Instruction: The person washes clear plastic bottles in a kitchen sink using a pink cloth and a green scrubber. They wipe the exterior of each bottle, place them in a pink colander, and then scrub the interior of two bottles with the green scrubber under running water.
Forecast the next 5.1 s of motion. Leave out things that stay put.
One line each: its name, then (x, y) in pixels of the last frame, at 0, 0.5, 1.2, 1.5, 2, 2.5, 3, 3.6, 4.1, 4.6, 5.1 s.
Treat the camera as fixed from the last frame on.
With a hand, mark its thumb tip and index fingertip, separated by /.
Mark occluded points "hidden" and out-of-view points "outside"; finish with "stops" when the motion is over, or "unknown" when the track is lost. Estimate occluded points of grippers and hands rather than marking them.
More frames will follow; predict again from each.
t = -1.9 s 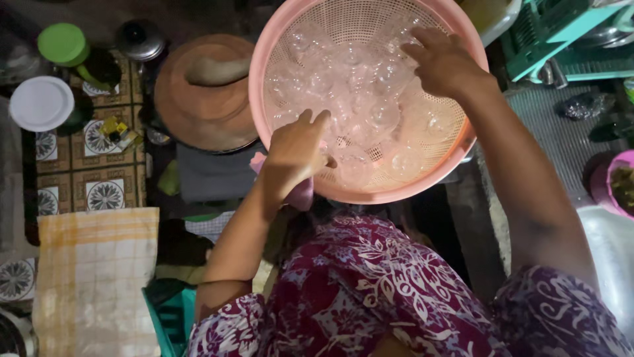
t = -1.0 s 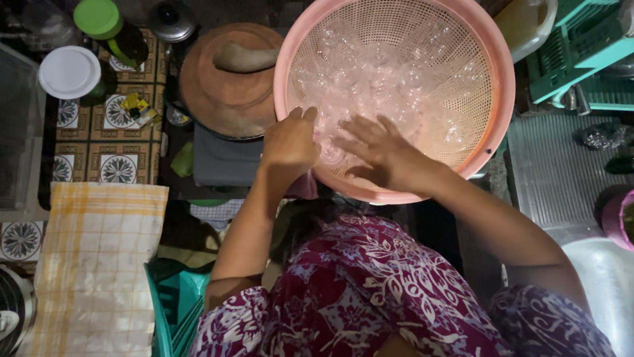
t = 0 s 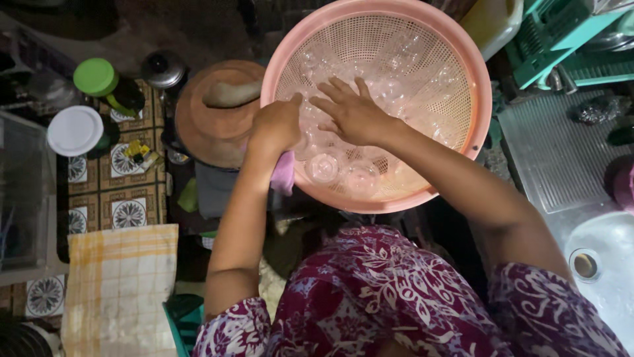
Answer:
pink and purple cloth: (283, 173) (309, 134) (419, 84) (444, 89) (358, 106) (329, 69) (295, 70) (318, 119) (248, 163) (179, 219) (111, 260)
left hand: (292, 125)/(298, 95) (318, 59)/(333, 17) outside (427, 82)/(403, 45) (319, 45)/(320, 50) (256, 48)/(247, 31) (295, 58)/(288, 38) (305, 118)/(298, 91) (226, 178)/(206, 167) (125, 225)/(123, 243) (76, 268)/(62, 262)
right hand: (322, 130)/(311, 99) (354, 107)/(351, 69) (422, 70)/(432, 21) (452, 17)/(444, 6) (398, 68)/(404, 61) (391, 27)/(388, 21) (304, 118)/(309, 105) (309, 100)/(318, 77) (269, 145)/(260, 129) (186, 165)/(180, 154) (131, 223)/(116, 221)

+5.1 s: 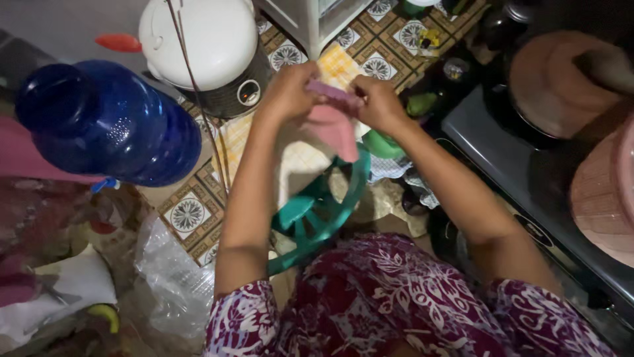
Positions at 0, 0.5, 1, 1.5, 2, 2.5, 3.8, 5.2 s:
pink and purple cloth: (333, 114) (312, 112) (344, 92) (599, 159) outside (622, 182) (630, 208) hidden
left hand: (318, 98)/(314, 87) (295, 83)/(296, 82) (298, 77)/(304, 62) (545, 78)/(548, 67) outside outside (608, 318)/outside (315, 235)/(301, 199)
right hand: (359, 102)/(354, 91) (343, 90)/(336, 85) (390, 79)/(386, 69) outside outside (603, 193)/outside (599, 332)/outside (314, 231)/(324, 193)

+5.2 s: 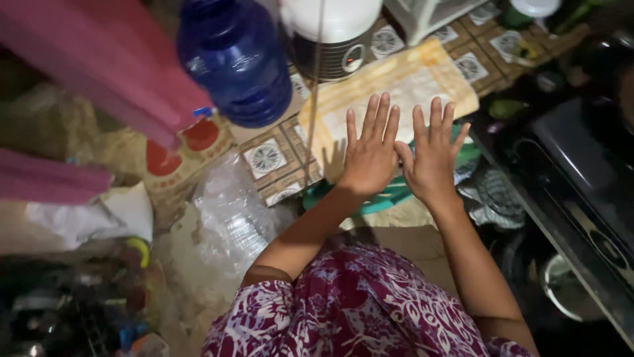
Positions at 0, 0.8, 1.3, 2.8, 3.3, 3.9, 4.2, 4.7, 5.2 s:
clear plastic bottle: hidden hidden hidden hidden hidden hidden (99, 166) (50, 168) outside
clear plastic bottle: hidden hidden hidden hidden hidden hidden (170, 173) (167, 161) (78, 172)
left hand: (396, 148)/(394, 107) (230, 195)/(213, 172) (162, 204)/(158, 199) (161, 214)/(160, 206) (135, 195)/(130, 174) (116, 178)/(112, 163) (116, 184)/(108, 171) (78, 182)/(50, 136) outside
right hand: (396, 146)/(417, 108) (240, 190)/(235, 159) (178, 200)/(176, 189) (160, 221)/(146, 203) (162, 206)/(148, 186) (161, 216)/(142, 177) (161, 202)/(153, 175) (146, 196)/(150, 157) (74, 211)/(74, 144)

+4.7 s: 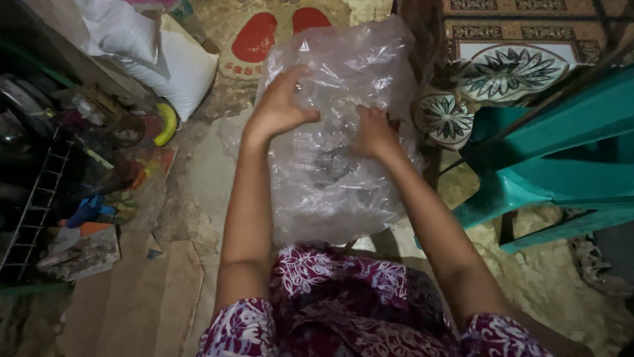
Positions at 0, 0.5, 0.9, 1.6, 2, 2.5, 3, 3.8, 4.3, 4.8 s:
clear plastic bottle: (302, 97) (240, 98) (260, 133) (238, 149) (218, 167) (138, 189) (295, 188) (482, 124) outside hidden
clear plastic bottle: (376, 114) (342, 96) (311, 98) (309, 100) (284, 117) (228, 132) (346, 153) (547, 90) outside hidden
left hand: (320, 115)/(309, 65) (188, 81)/(221, 68) (232, 134)/(241, 105) (216, 200)/(269, 143) (193, 221)/(243, 150) (118, 231)/(190, 160) (283, 232)/(329, 195) (508, 176)/(497, 115) outside unknown
right hand: (349, 148)/(360, 108) (331, 137)/(344, 66) (310, 172)/(310, 82) (309, 124)/(327, 56) (302, 106)/(299, 62) (281, 145)/(282, 139) (347, 206)/(357, 134) (559, 148)/(582, 71) outside unknown

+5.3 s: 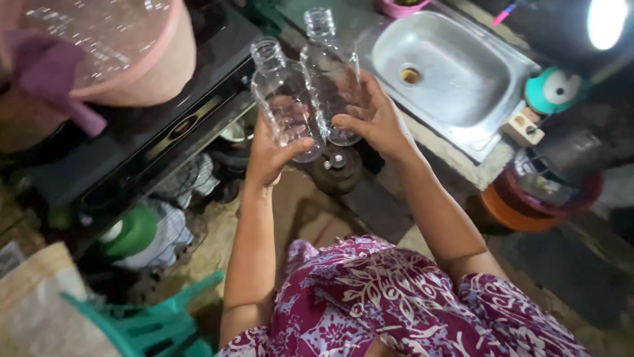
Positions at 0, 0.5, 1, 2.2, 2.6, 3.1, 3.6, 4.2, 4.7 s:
clear plastic bottle: (287, 102) (365, 33) (419, 18) (445, 54) (440, 51) (450, 53) (459, 54) (469, 54) (455, 42)
clear plastic bottle: (332, 79) (414, 37) (457, 43) (485, 78) (492, 91) (499, 84) (490, 72) (491, 75) (480, 41)
left hand: (309, 143)/(285, 99) (366, 74)/(362, 25) (406, 54)/(416, 15) (445, 72)/(441, 38) (441, 73)/(439, 31) (450, 73)/(446, 35) (459, 72)/(454, 36) (467, 68)/(470, 35) (465, 49)/(453, 27)
right hand: (338, 122)/(351, 70) (397, 69)/(431, 29) (433, 58)/(474, 36) (479, 85)/(509, 55) (486, 93)/(520, 62) (490, 86)/(526, 62) (486, 79)/(512, 57) (485, 83)/(510, 58) outside

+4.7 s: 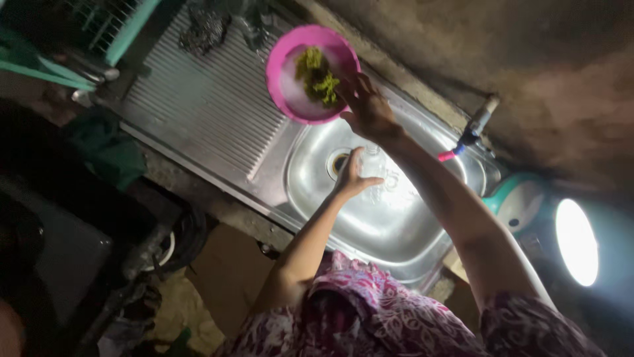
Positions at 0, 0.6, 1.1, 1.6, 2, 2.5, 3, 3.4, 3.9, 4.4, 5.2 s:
clear plastic bottle: (368, 169) (352, 167) (353, 161) (355, 157) (355, 148) (360, 141) (366, 164) (370, 161) (366, 175) (366, 194) (367, 236)
green scrubber: (318, 76) (329, 84) (342, 70) (336, 61) (341, 67) (368, 152) (387, 161) (378, 189) (390, 181) (394, 166) (401, 190)
left hand: (380, 180)/(363, 147) (345, 151)/(349, 153) (341, 135)/(346, 142) (343, 137)/(350, 144) (341, 127)/(361, 141) (353, 127)/(369, 125) (355, 152)/(360, 139) (358, 156)/(365, 147) (355, 173)/(367, 152) (371, 179)/(365, 159) (361, 231)/(402, 227)
right hand: (342, 117)/(337, 87) (318, 90)/(313, 80) (332, 64)/(332, 59) (325, 56)/(329, 54) (338, 45)/(339, 45) (359, 179)/(362, 152) (388, 168)/(393, 150) (358, 213)/(357, 206) (381, 191)/(396, 174) (397, 165)/(402, 152) (414, 200)/(390, 166)

